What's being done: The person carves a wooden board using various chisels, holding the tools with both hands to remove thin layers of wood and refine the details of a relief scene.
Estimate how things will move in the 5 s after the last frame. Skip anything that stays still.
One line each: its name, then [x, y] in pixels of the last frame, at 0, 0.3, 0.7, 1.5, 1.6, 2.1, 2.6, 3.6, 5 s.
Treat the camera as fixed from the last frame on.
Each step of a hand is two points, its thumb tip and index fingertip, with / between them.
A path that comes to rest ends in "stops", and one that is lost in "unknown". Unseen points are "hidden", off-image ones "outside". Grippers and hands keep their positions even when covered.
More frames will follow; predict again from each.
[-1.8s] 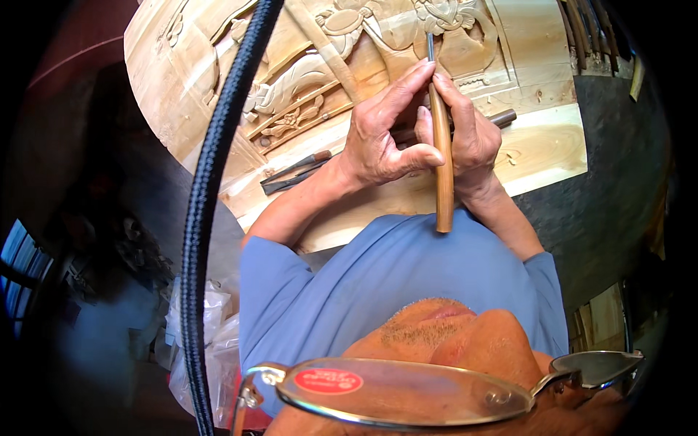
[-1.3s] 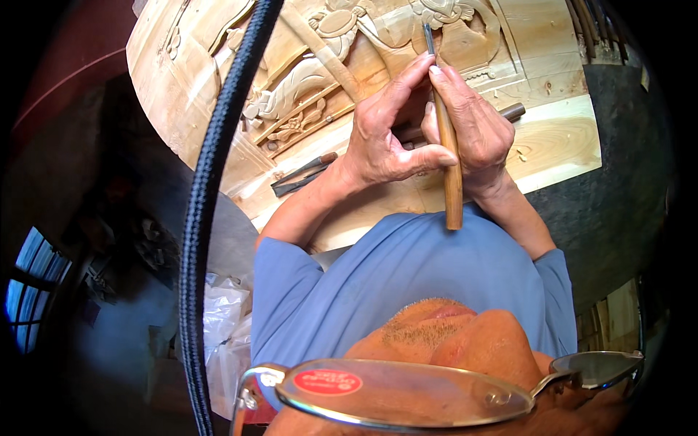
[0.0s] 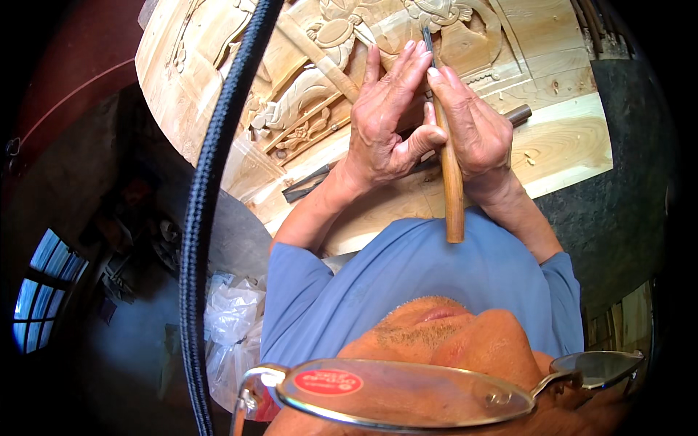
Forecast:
chisel with long light-brown wooden handle: [446, 134] [441, 132] [418, 131] [405, 125] [405, 124] [405, 123] [410, 117] [474, 138] [426, 134]
left hand: [453, 147]/[427, 54] [448, 135]/[427, 52] [412, 103]/[420, 48] [399, 74]/[423, 45] [401, 74]/[424, 45] [404, 76]/[424, 47] [413, 72]/[427, 42] [454, 166]/[441, 61] [425, 113]/[424, 48]
right hand: [428, 103]/[432, 71] [424, 101]/[429, 69] [411, 93]/[422, 63] [404, 82]/[416, 56] [404, 82]/[415, 58] [404, 81]/[416, 62] [407, 76]/[418, 55] [444, 101]/[452, 72] [414, 89]/[425, 59]

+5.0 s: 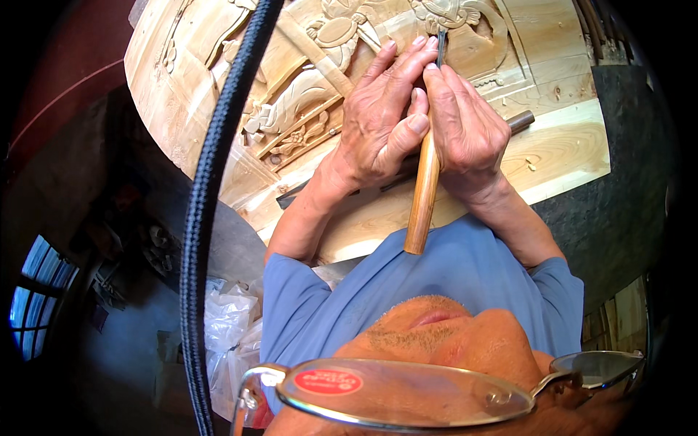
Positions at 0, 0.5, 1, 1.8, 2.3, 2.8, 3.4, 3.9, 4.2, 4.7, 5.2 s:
chisel with long light-brown wooden handle: [431, 141] [429, 138] [443, 137] [477, 141] [460, 144] [461, 144] [459, 147] [455, 144] [458, 145] [458, 146] [448, 140]
left hand: [431, 118]/[429, 51] [425, 115]/[431, 48] [446, 128]/[435, 49] [464, 115]/[440, 28] [461, 171]/[442, 65] [460, 169]/[442, 68] [455, 169]/[436, 60] [456, 163]/[440, 65] [457, 163]/[441, 66] [457, 165]/[439, 63] [451, 143]/[439, 60]
right hand: [418, 92]/[431, 62] [417, 92]/[430, 63] [422, 98]/[437, 73] [459, 97]/[465, 71] [441, 103]/[444, 76] [441, 103]/[444, 75] [437, 97]/[444, 72] [441, 104]/[443, 78] [440, 105]/[445, 78] [440, 103]/[444, 75] [430, 102]/[437, 74]

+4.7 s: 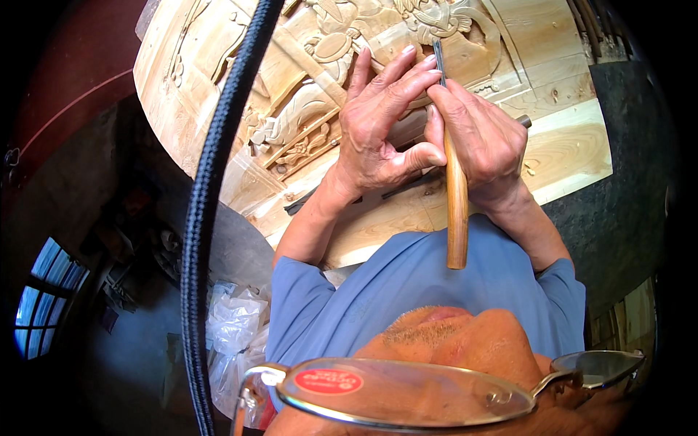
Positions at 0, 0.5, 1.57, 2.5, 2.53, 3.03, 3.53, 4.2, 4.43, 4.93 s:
chisel with long light-brown wooden handle: [453, 154] [443, 148] [438, 147] [431, 155] [430, 155] [412, 148] [412, 143] [431, 150] [433, 149] [443, 151]
left hand: [451, 172]/[433, 72] [445, 151]/[432, 70] [436, 189]/[424, 69] [431, 150]/[419, 66] [430, 149]/[419, 66] [413, 125]/[418, 65] [413, 120]/[422, 65] [433, 156]/[417, 71] [431, 146]/[417, 71] [441, 169]/[421, 72]
right hand: [435, 112]/[437, 85] [426, 111]/[431, 84] [421, 111]/[431, 78] [414, 106]/[424, 73] [414, 106]/[423, 74] [409, 102]/[417, 76] [409, 101]/[418, 73] [415, 109]/[421, 76] [419, 111]/[422, 79] [425, 110]/[427, 81]

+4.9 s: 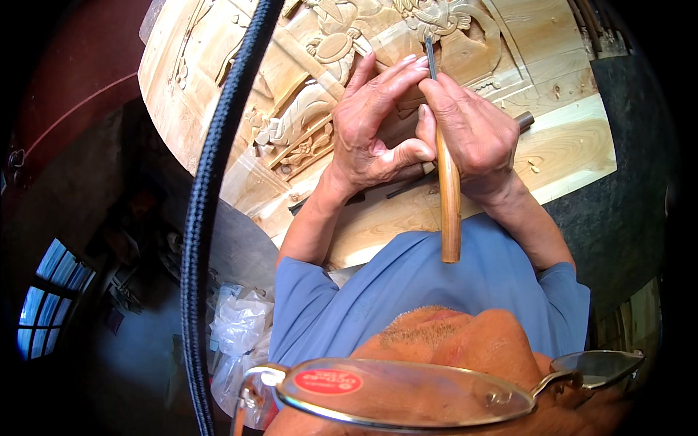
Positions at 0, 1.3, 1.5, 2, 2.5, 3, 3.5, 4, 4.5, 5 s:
chisel with long light-brown wooden handle: [445, 148] [438, 146] [431, 144] [425, 139] [422, 136] [491, 128] [411, 138] [415, 143] stops
left hand: [443, 166]/[421, 70] [435, 142]/[425, 68] [423, 133]/[424, 67] [418, 126]/[423, 64] [416, 117]/[422, 60] [445, 142]/[425, 61] [451, 229]/[368, 62] [455, 220]/[393, 71] [453, 220]/[396, 75] [457, 219]/[399, 76]
right hand: [426, 108]/[427, 79] [419, 107]/[420, 79] [415, 107]/[416, 78] [416, 103]/[415, 77] [414, 100]/[415, 73] [464, 87]/[471, 53] [401, 98]/[410, 62] [406, 108]/[412, 70] stops

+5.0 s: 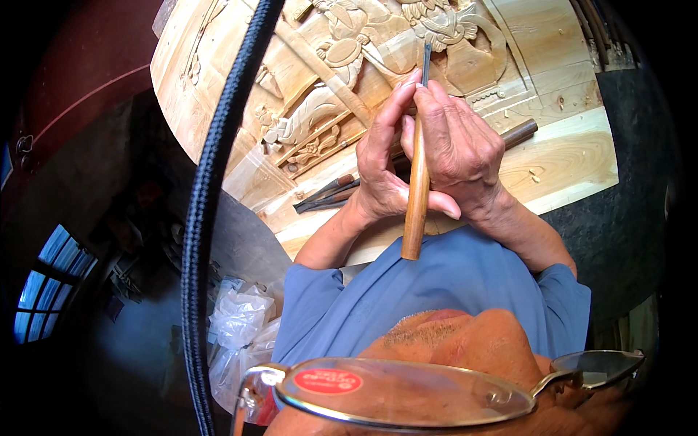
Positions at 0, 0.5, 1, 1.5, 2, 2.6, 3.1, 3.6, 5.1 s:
chisel with long light-brown wooden handle: [420, 150] [415, 151] [406, 145] [403, 142] [401, 140] [425, 143] [560, 148] [523, 137] [455, 140]
left hand: [456, 224]/[406, 83] [459, 222]/[400, 70] [452, 203]/[407, 65] [447, 203]/[405, 63] [442, 198]/[402, 67] [447, 199]/[417, 70] [481, 113]/[452, 32] [471, 117]/[461, 91] [462, 174]/[433, 54]
right hand: [413, 114]/[421, 80] [411, 110]/[414, 79] [402, 103]/[412, 86] [407, 100]/[413, 84] [407, 99]/[413, 84] [421, 101]/[426, 85] [528, 94]/[537, 71] [494, 101]/[494, 68] [425, 89]/[436, 63]

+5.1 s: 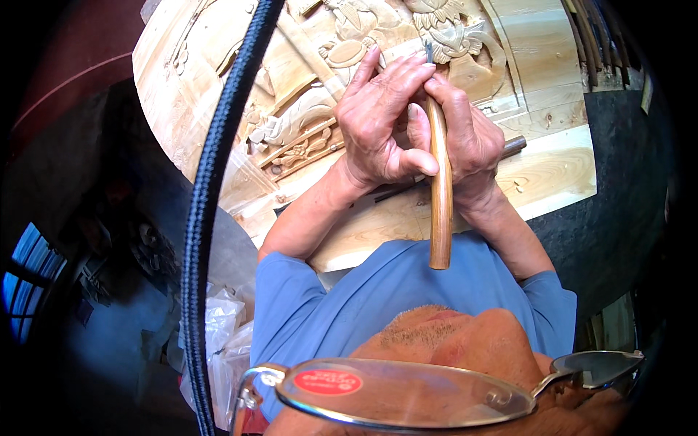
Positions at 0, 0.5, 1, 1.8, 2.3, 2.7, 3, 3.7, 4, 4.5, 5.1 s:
chisel with long light-brown wooden handle: [441, 154] [430, 150] [424, 146] [426, 150] [435, 149] [425, 139] [432, 148] [435, 153] [432, 152] [421, 145] [429, 150]
left hand: [447, 187]/[425, 69] [420, 108]/[429, 66] [418, 108]/[427, 64] [424, 121]/[427, 65] [431, 114]/[430, 64] [415, 100]/[428, 59] [433, 116]/[433, 62] [434, 126]/[431, 64] unknown

